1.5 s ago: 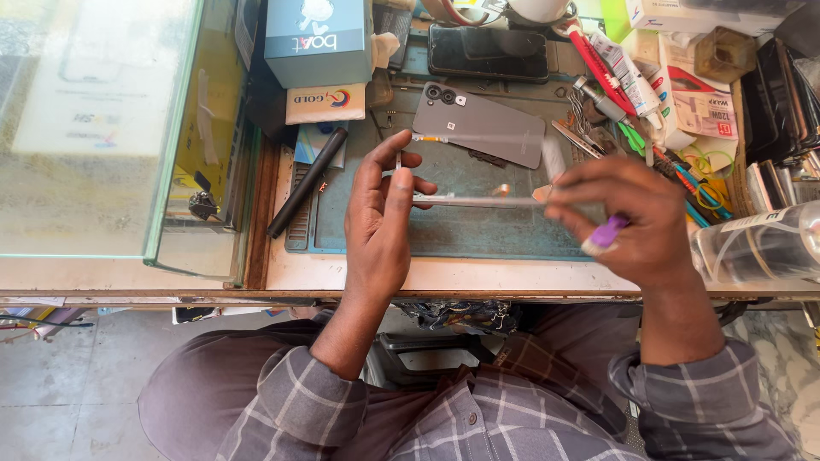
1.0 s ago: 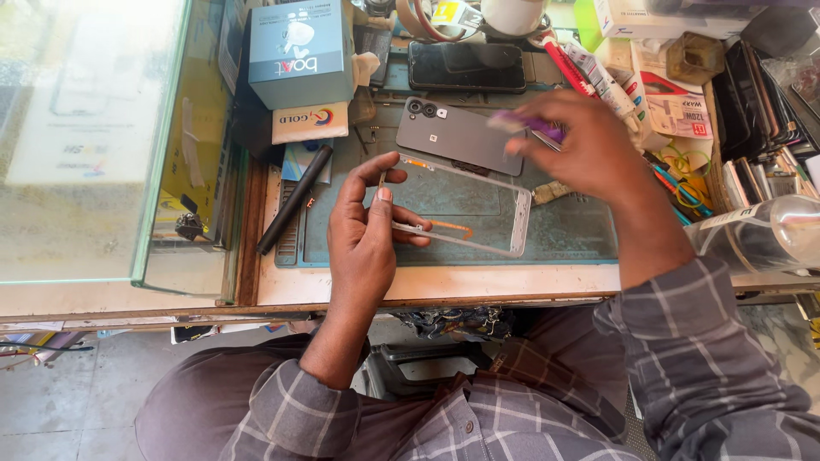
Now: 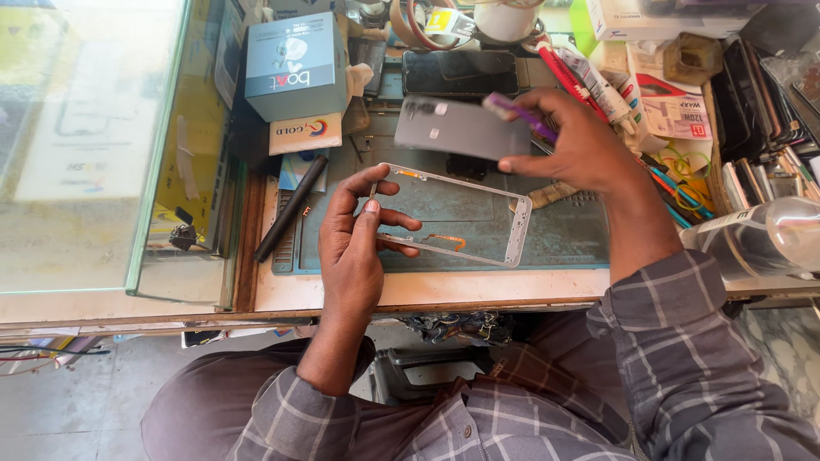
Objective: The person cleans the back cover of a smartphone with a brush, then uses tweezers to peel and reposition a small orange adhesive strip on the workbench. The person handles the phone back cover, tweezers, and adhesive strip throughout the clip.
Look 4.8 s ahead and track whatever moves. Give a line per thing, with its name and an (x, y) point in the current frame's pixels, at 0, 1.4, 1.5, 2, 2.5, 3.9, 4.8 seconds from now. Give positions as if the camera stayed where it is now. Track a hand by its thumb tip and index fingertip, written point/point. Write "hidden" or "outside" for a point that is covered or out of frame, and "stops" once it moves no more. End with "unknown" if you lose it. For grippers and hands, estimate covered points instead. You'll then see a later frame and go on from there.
grey phone back cover: (463, 129) (438, 151) (433, 179) (400, 210) (380, 216) (384, 216) (442, 206)
silver phone frame: (451, 216) (451, 139) stops
purple toothbrush: (532, 122) (528, 156) (518, 179) (560, 111) (548, 134) (558, 144) (558, 144)
left hand: (372, 204)/(384, 171) (447, 207)/(424, 156) (441, 234)/(399, 137) (394, 221)/(404, 168) (329, 192)/(405, 168) (340, 195)/(413, 194) (417, 215)/(407, 173)
right hand: (502, 171)/(510, 114) (488, 204)/(511, 158) (480, 226)/(497, 183) (557, 121)/(561, 99) (552, 148)/(546, 137) (475, 200)/(476, 189) (471, 203)/(489, 227)

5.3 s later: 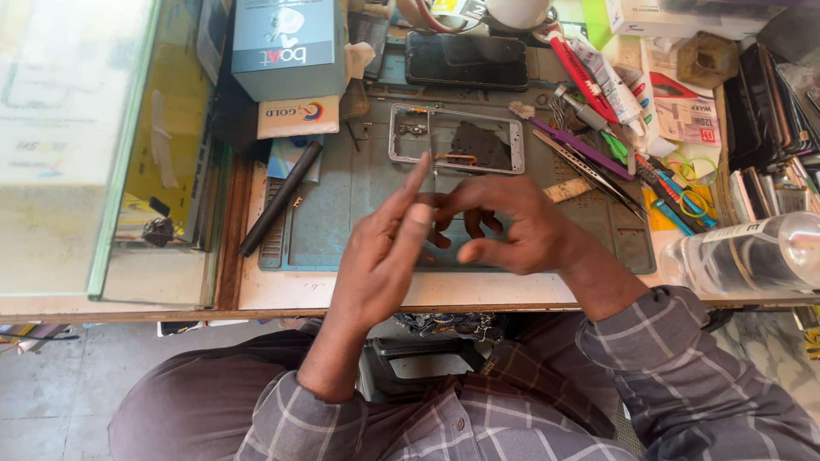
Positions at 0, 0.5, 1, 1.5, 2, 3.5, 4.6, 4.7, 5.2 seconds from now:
grey phone back cover: (432, 192) (407, 197) (408, 200) (416, 203) (416, 201) (413, 199) (422, 210) (429, 211) (433, 218)
purple toothbrush: (574, 143) (574, 143) (559, 133) (506, 188) (494, 234) (485, 226) (525, 157) (534, 141) (538, 136)
left hand: (423, 211)/(425, 162) (412, 212)/(435, 193) (409, 215)/(395, 161) (411, 214)/(381, 146) (407, 214)/(378, 147) (406, 211)/(376, 144) (412, 220)/(387, 146) (416, 224)/(392, 151) (424, 227)/(403, 148)
right hand: (459, 260)/(438, 214) (467, 216)/(463, 193) (563, 141)/(563, 120) (498, 190)/(498, 176) (499, 229)/(489, 222) (485, 238)/(472, 228) (521, 156)/(520, 147) (524, 143)/(524, 139) (527, 139)/(529, 131)

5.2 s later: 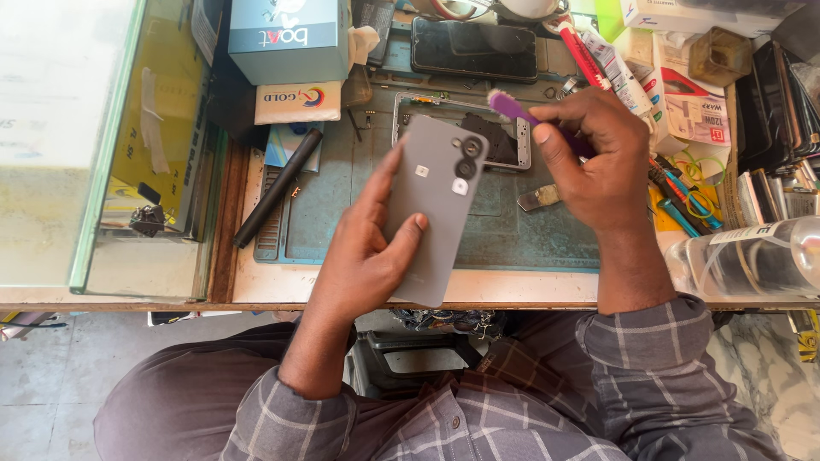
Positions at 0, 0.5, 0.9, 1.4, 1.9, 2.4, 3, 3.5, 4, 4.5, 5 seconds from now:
grey phone back cover: (432, 209) (451, 234) (453, 229) (429, 270) (425, 246) (428, 239) stops
purple toothbrush: (543, 125) (510, 157) (524, 142) (538, 136) (544, 177) (533, 183) (532, 187) (531, 178) (534, 175) (528, 197) (532, 177)
left hand: (422, 218)/(402, 134) (440, 239)/(445, 147) (441, 236)/(448, 142) (439, 266)/(451, 211) (425, 293)/(443, 194) (431, 285)/(439, 215) stops
right hand: (531, 129)/(534, 120) (503, 162)/(501, 150) (516, 148)/(516, 136) (524, 141)/(522, 124) (526, 187)/(513, 170) (533, 200)/(523, 188) (527, 205)/(520, 196) (529, 200)/(526, 189) (523, 206)/(518, 200) (520, 211)/(515, 203) (524, 195)/(518, 184)

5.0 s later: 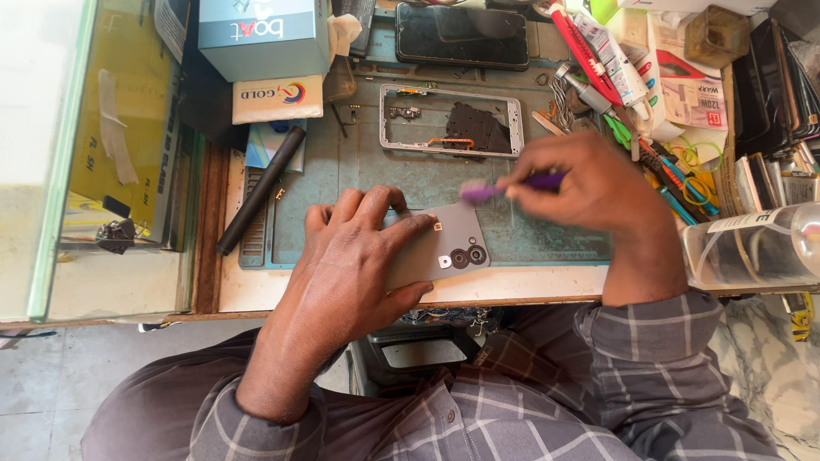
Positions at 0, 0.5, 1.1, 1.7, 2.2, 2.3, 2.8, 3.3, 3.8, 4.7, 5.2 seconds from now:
grey phone back cover: (418, 247) (419, 243) (392, 210) (394, 189) (453, 115) (452, 112) (451, 110) (455, 100) (452, 105) (448, 108) (440, 104)
purple toothbrush: (520, 184) (618, 92) (632, 121) stops
left hand: (422, 292)/(430, 221) (425, 294)/(424, 195) (432, 244)/(363, 136) (406, 194)/(396, 183) (406, 196)/(387, 166) (408, 200)/(390, 177) (413, 209)/(397, 186) (412, 212)/(395, 190) (413, 214)/(399, 191) (414, 215)/(398, 193) (418, 178)/(400, 153)
right hand: (514, 197)/(508, 186) (617, 100)/(621, 91) (486, 165)/(497, 135) (443, 274)/(420, 150) (486, 165)/(468, 67) (486, 167)/(469, 71) (481, 153)/(472, 82) (488, 149)/(480, 79) (477, 154)/(474, 87) (475, 155)/(470, 91) (436, 191)/(456, 179)

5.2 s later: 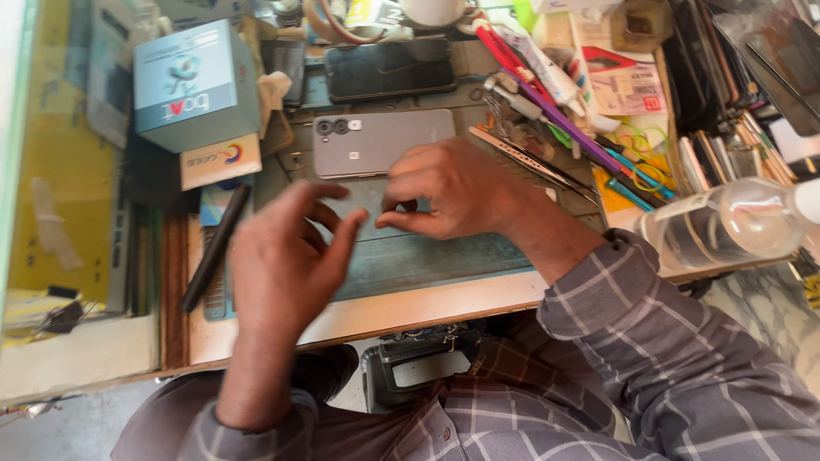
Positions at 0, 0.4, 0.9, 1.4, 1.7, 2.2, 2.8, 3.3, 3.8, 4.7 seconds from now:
small orange strip: hidden hidden hidden hidden hidden hidden hidden (411, 172) (391, 180) (384, 182)
left hand: (361, 219)/(341, 199) (309, 136)/(301, 143) (394, 163)/(379, 153) (380, 147)/(369, 146) (374, 141)/(365, 147) (394, 182)/(371, 191) (389, 184)/(368, 190) (400, 191)/(387, 163) (380, 184)/(379, 180) (372, 183)/(374, 182)
right hand: (384, 227)/(403, 212) (399, 213)/(422, 211) (381, 312)/(410, 297) (364, 251)/(391, 238) (414, 138)/(442, 141) (486, 114)/(483, 101) (493, 110)/(500, 107) (425, 176)/(420, 168) (498, 114)/(498, 105) (491, 124)/(491, 114)

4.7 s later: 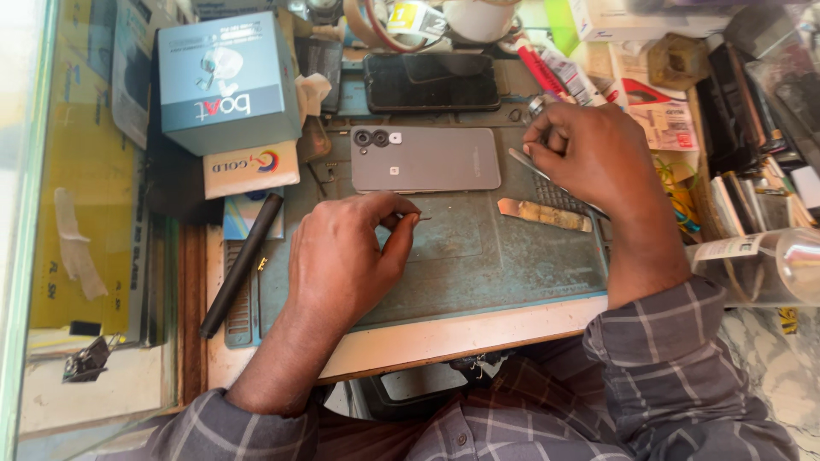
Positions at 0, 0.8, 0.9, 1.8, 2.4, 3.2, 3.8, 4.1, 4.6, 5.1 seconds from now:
small orange strip: (422, 218) (413, 249) (412, 250) (417, 248) (431, 252) (432, 249) (429, 246) (431, 249) (429, 255) (413, 248)
tiny dark and gold piece: hidden (449, 236) (447, 236) (450, 239) (448, 247) (443, 246) stops
left hand: (408, 217)/(409, 215) (401, 248)/(399, 240) (401, 250)/(401, 243) (408, 257)/(395, 250) (423, 256)/(411, 248) (429, 257)/(417, 248) (430, 257)/(413, 252) (428, 258)/(410, 253) (425, 254)/(406, 250) (421, 258)/(400, 248)
right hand: (528, 151)/(529, 141) (471, 232)/(452, 224) (466, 236)/(447, 228) (462, 244)/(457, 234) (457, 254)/(463, 235) (454, 254)/(454, 239) stops

